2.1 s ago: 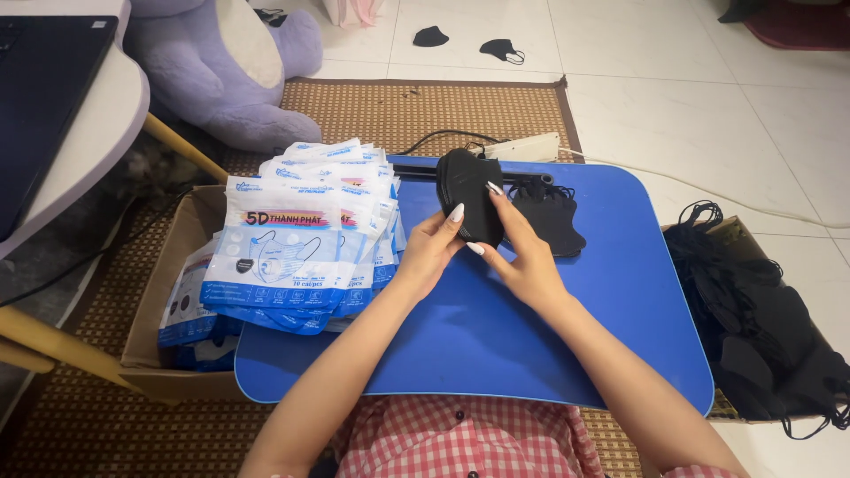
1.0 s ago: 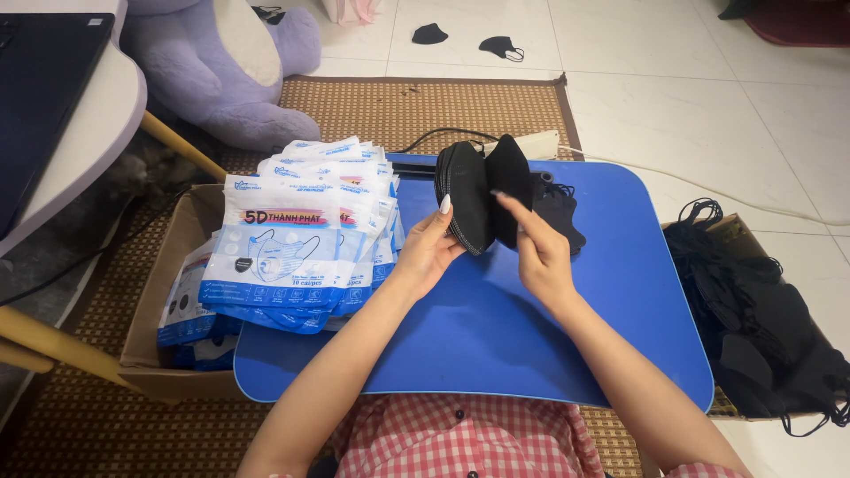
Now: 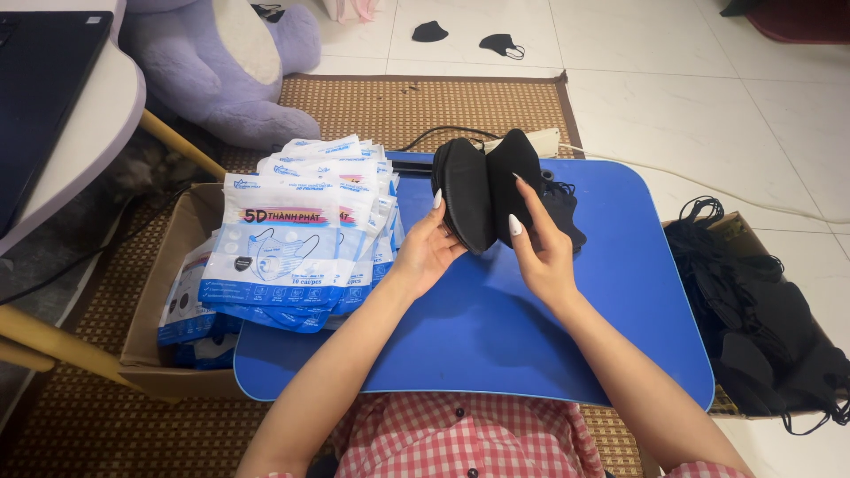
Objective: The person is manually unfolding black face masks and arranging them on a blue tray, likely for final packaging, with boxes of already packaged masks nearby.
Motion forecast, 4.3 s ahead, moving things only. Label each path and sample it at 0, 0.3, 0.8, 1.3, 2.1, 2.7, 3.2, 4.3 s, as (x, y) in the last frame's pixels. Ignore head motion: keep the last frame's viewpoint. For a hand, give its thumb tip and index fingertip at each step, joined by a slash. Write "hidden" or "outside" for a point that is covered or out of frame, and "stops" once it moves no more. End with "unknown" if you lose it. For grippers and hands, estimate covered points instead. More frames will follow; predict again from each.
right hand: (515, 224)/(522, 181) (494, 236)/(515, 182) (512, 225)/(527, 173) (523, 221)/(526, 174) (517, 231)/(525, 179) (521, 231)/(522, 183) (485, 249)/(522, 180) (525, 238)/(511, 199)

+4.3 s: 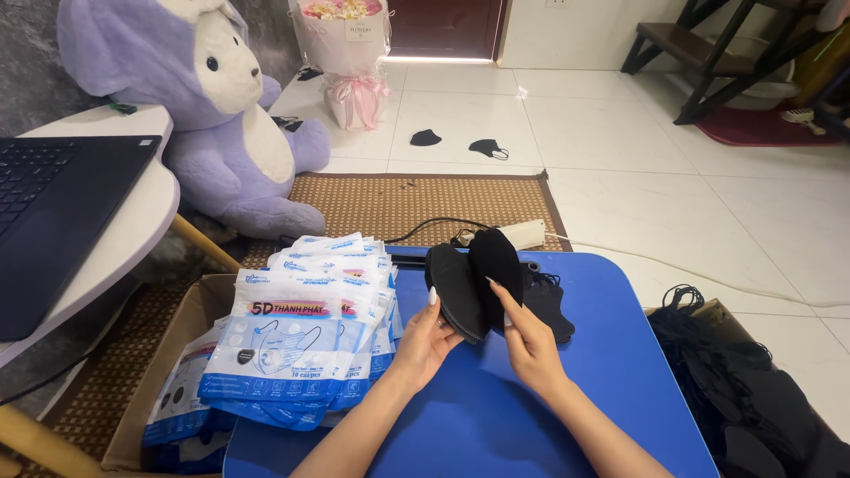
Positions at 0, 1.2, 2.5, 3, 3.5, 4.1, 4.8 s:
left hand: (435, 297)/(456, 292) (436, 299)/(460, 300) (441, 299)/(462, 301) (444, 297)/(458, 298) (455, 305)/(463, 296) stops
right hand: (514, 322)/(499, 286) (509, 324)/(508, 278) (477, 342)/(489, 284) (505, 322)/(489, 289) (486, 327)/(488, 285) (506, 319)/(503, 279) (482, 329)/(488, 285)

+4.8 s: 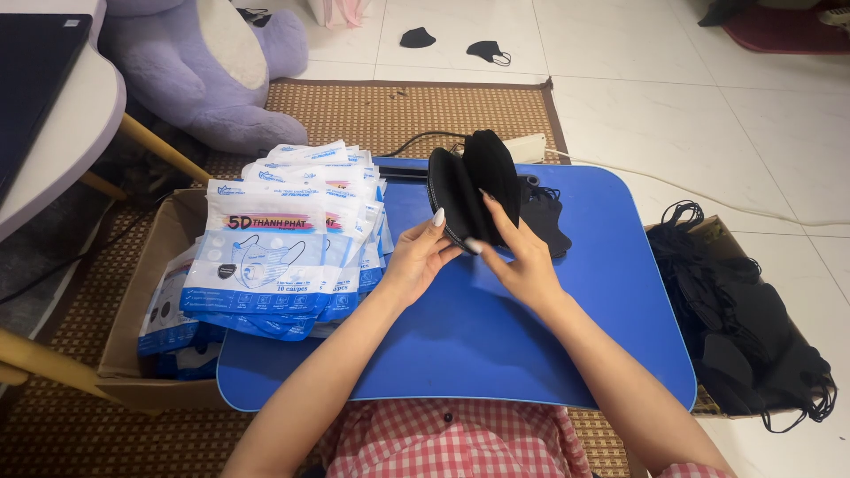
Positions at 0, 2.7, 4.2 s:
stack of black face masks: (473, 191) (467, 206) (462, 227)
left hand: (443, 217)/(455, 213) (19, 264)/(83, 158) (430, 248)/(441, 218)
right hand: (477, 242)/(487, 194) (493, 238)/(499, 188) (486, 252)/(488, 220)

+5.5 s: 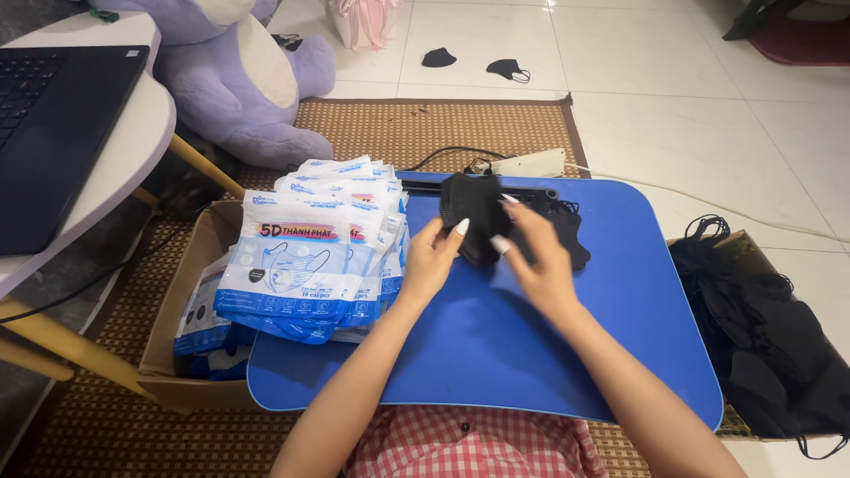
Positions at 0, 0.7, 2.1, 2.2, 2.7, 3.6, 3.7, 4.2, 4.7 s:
right hand: (503, 243)/(512, 205) (476, 269)/(502, 199) (528, 251)/(508, 210) (520, 250)/(506, 210) (477, 268)/(502, 204) (497, 252)/(502, 208) (476, 270)/(504, 206) (524, 246)/(513, 202) (496, 252)/(510, 201)

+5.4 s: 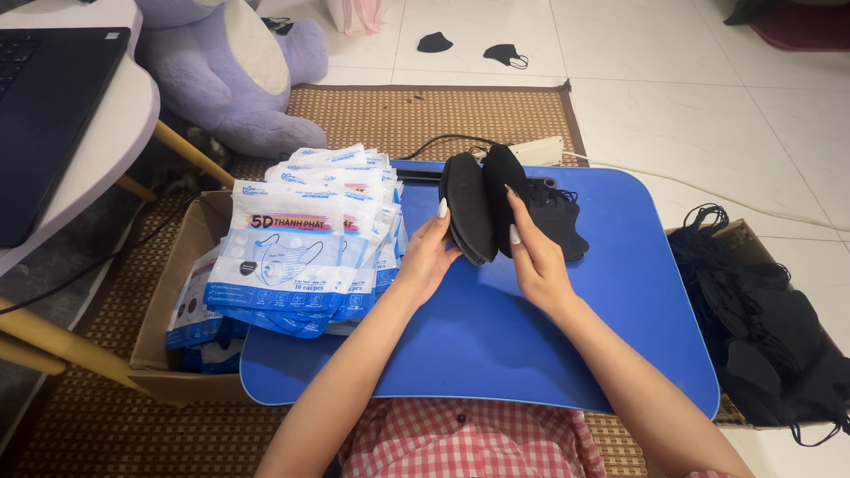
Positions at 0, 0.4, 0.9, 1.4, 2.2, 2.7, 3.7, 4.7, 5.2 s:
stack of black face masks: (482, 203) (482, 204) (483, 204) (483, 204) (483, 202) (485, 202) (484, 204) (483, 204) (468, 216)
right hand: (516, 237)/(511, 194) (502, 242)/(509, 197) (518, 240)/(507, 198) (513, 240)/(504, 198) (519, 237)/(523, 190) (503, 244)/(506, 198) (496, 250)/(505, 197) (491, 255)/(507, 195) (473, 266)/(469, 219)

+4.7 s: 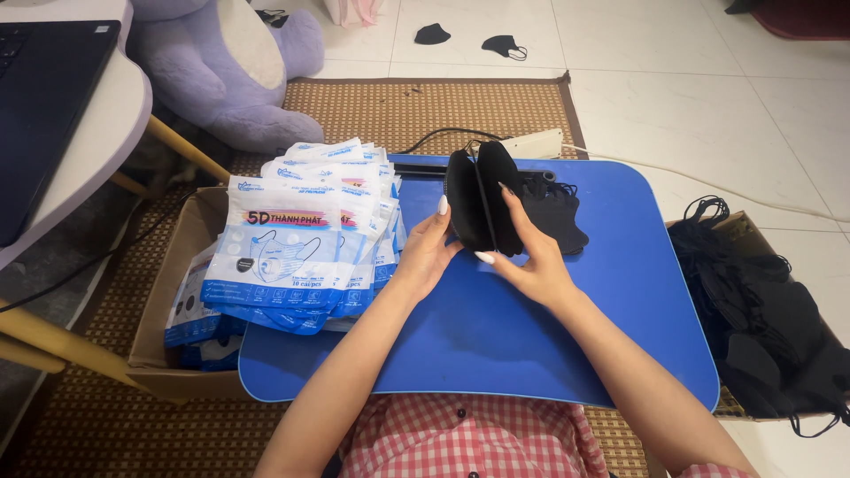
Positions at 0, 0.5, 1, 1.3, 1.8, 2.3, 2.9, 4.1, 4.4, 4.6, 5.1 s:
stack of black face masks: (482, 199) (467, 211) (475, 206) (482, 207) (492, 215) (485, 225) (486, 226) (520, 207) (563, 187) (574, 186) (535, 197)
blue and white plastic mask bag: (280, 250) (280, 250) (280, 250) (280, 250) (280, 250) (280, 250) (280, 250) (306, 164) (462, 173) (462, 222) (461, 218)
left hand: (447, 206)/(467, 200) (455, 211)/(461, 203) (453, 214)/(447, 198) (446, 233)/(450, 199) (456, 219)/(439, 193) (462, 219)/(455, 207) (420, 212)/(404, 177) (263, 171)/(254, 145) (466, 232)/(478, 231) (475, 262)/(481, 249) (471, 260)/(477, 247)
right hand: (490, 251)/(506, 190) (472, 262)/(468, 214) (503, 224)/(499, 217) (505, 230)/(506, 210) (509, 225)/(505, 213) (521, 213)/(513, 226) (494, 241)/(496, 225) (527, 208)/(528, 206) (577, 187)/(572, 192) (589, 182)/(582, 188) (552, 192)/(547, 191)

